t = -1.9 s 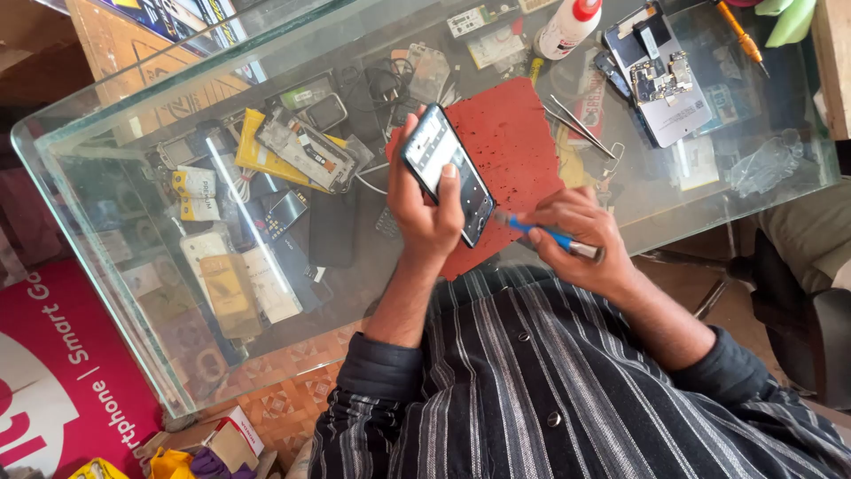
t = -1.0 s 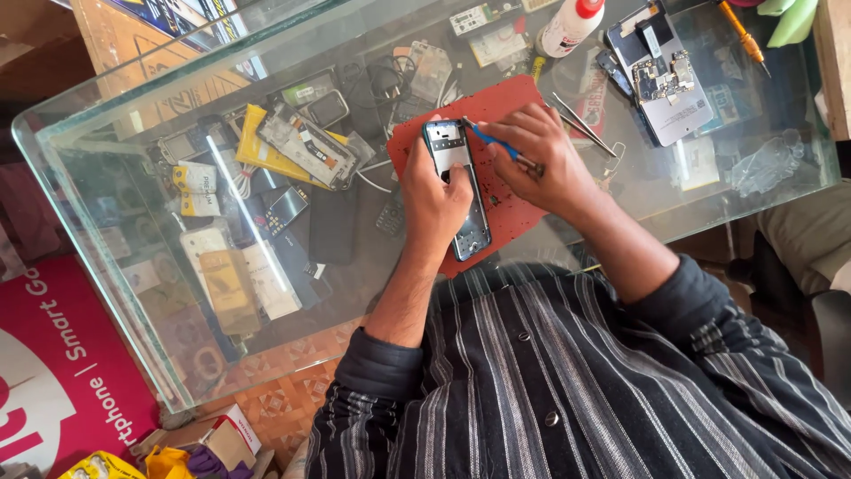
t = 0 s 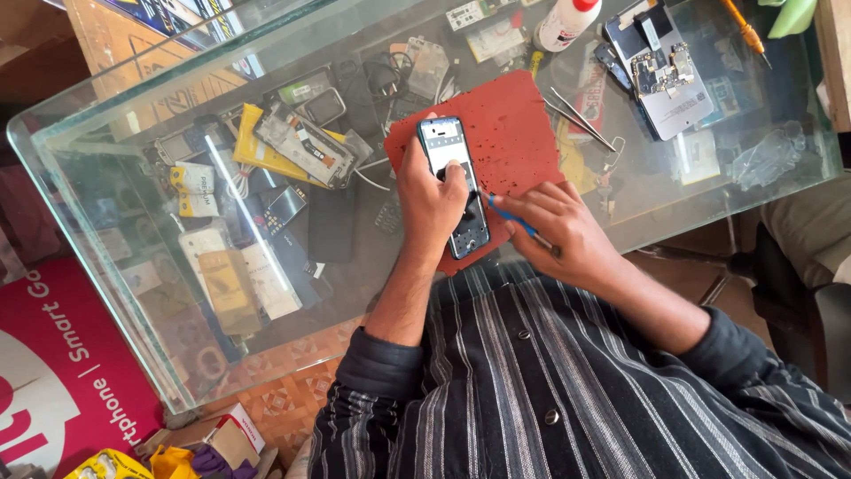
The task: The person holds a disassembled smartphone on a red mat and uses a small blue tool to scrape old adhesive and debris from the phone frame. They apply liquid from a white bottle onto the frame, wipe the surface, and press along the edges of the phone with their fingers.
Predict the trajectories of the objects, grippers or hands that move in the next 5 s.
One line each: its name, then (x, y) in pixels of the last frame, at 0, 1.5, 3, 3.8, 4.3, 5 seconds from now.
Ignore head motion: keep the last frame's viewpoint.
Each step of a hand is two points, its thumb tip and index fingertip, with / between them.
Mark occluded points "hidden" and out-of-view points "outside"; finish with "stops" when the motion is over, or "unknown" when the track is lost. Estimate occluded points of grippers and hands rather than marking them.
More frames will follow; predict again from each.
small blue-handled brush tool: (520, 224) (487, 128) (508, 146) stops
right hand: (516, 236)/(506, 211) (472, 140)/(461, 119) (494, 150)/(480, 127) (499, 157)/(485, 134) (498, 155)/(481, 128) (502, 162)/(484, 137)

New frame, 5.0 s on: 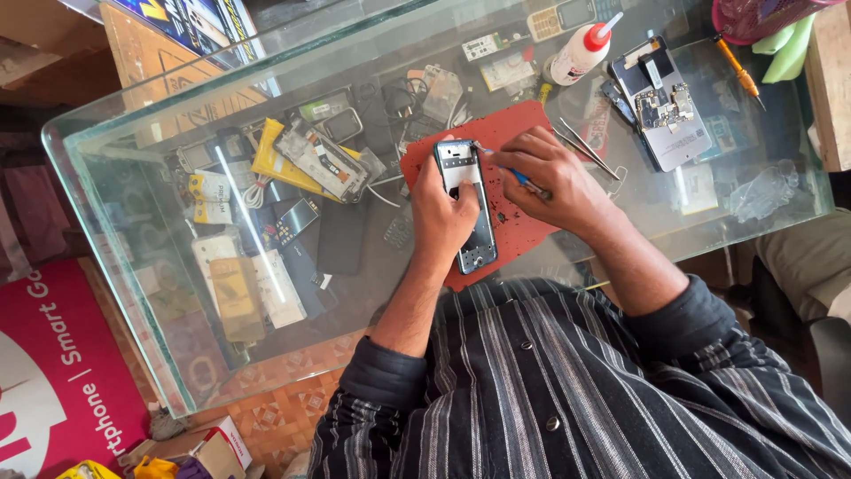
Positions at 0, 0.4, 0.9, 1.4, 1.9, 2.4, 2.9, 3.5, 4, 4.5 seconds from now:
small blue-handled brush tool: (516, 174) (520, 173) (516, 156) (534, 211) (514, 185) (529, 209) (490, 178) (510, 160) (519, 168) (527, 213)
right hand: (510, 184)/(494, 160) (511, 175)/(499, 160) (504, 162)/(495, 147) (528, 220)/(517, 197) (508, 197)/(496, 169) (511, 201)/(501, 190) (485, 186)/(466, 157) (494, 169)/(477, 144) (508, 176)/(500, 162) (516, 215)/(503, 205)

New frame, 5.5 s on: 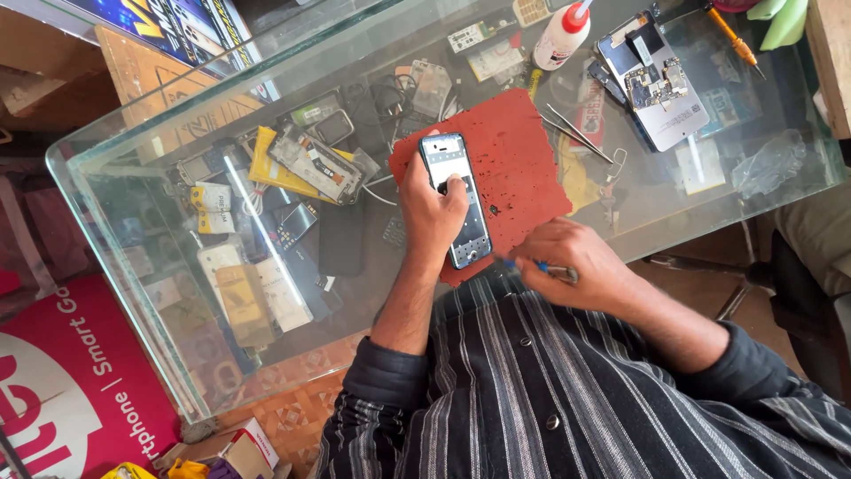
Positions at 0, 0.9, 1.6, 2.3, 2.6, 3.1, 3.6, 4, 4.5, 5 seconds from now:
small blue-handled brush tool: (539, 267) (601, 134) (501, 203) (539, 172) (499, 167) (491, 182) (587, 153) (572, 149) stops
metal tweezers: (580, 134) (580, 134) (580, 134) (580, 134) (580, 134) (580, 134) (580, 134) (595, 119) (518, 152) (463, 156)
left hand: (451, 178)/(440, 133) (465, 200)/(433, 179) (458, 212)/(462, 184) (436, 173)/(428, 158) (445, 172)/(435, 167) stops
right hand: (522, 264)/(508, 254) (597, 146)/(585, 133) (497, 218)/(482, 198) (530, 174)/(522, 156) (493, 170)/(483, 152) (487, 188)/(476, 167) (571, 185)/(572, 152) (602, 124)/(605, 104) (522, 157)/(522, 151) (461, 159)/(458, 147)

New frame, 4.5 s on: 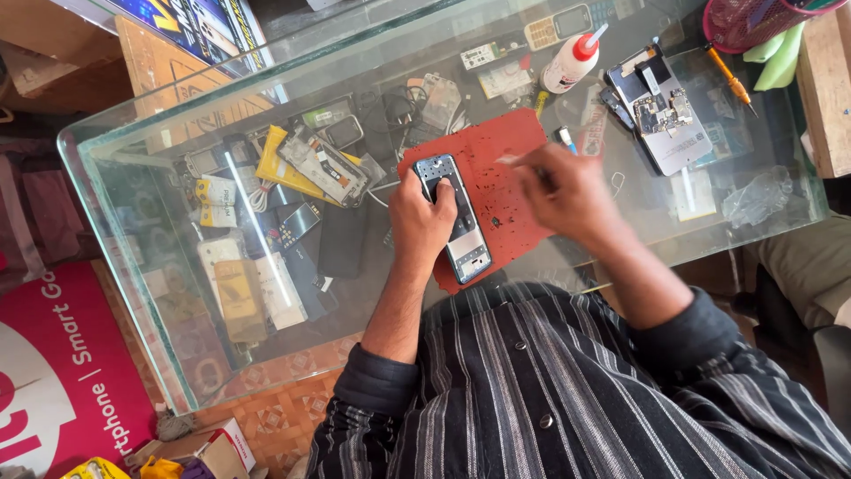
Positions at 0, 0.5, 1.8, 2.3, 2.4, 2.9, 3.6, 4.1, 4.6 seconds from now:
metal tweezers: (527, 168) (474, 168) hidden hidden hidden hidden (526, 282) (519, 277) (520, 277)
left hand: (444, 181)/(437, 178) (447, 181)/(438, 177) (447, 182)/(440, 181) (445, 180)/(438, 183) (445, 180)/(438, 183) (440, 176)/(432, 176) (436, 179)/(409, 127) stops
right hand: (525, 174)/(525, 168) (466, 171)/(464, 159) (467, 184)/(466, 171) (481, 218)/(485, 213) (489, 236)/(490, 229) (503, 266)/(485, 232) (521, 267)/(507, 244) (520, 269)/(501, 245) (516, 270)/(496, 242)

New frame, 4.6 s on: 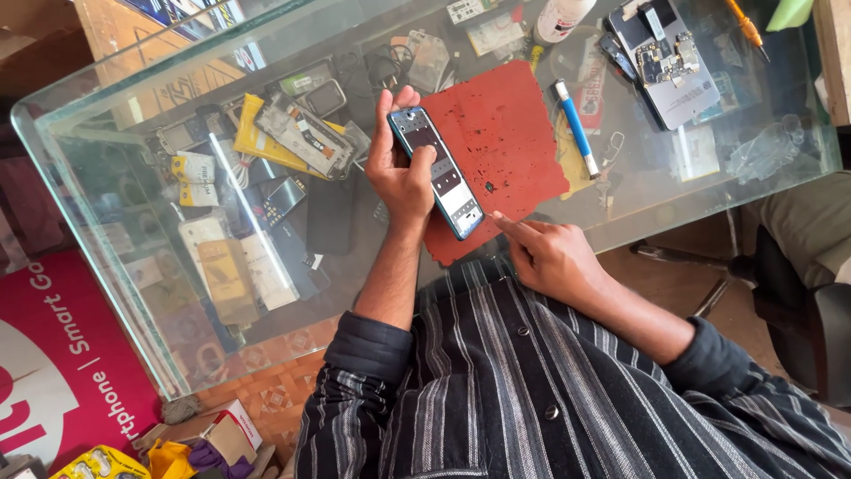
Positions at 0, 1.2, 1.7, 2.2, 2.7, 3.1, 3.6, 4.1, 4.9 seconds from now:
right hand: (512, 239)/(491, 210) (506, 224)/(486, 200) (491, 209)/(475, 178) (483, 197)/(466, 166) (475, 171)/(455, 138) (469, 163)/(450, 133) (453, 151)/(436, 111) (459, 152)/(438, 114) (476, 177)/(457, 147)

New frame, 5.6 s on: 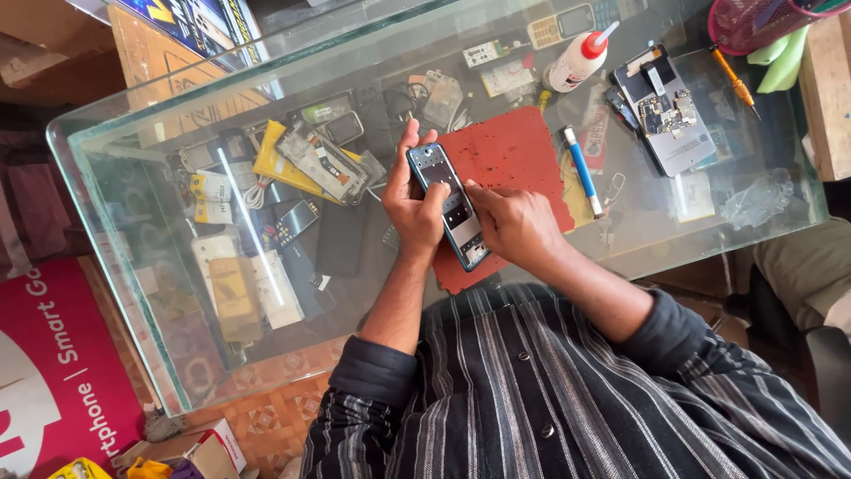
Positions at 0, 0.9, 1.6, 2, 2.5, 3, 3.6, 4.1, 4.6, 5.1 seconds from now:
right hand: (484, 207)/(469, 185) (498, 224)/(488, 209) (497, 226)/(481, 209) (490, 221)/(480, 204) (486, 207)/(468, 189) (468, 176)/(454, 155) (473, 182)/(457, 163) (503, 243)/(490, 230) (513, 264)/(500, 245) (499, 239)/(486, 221)

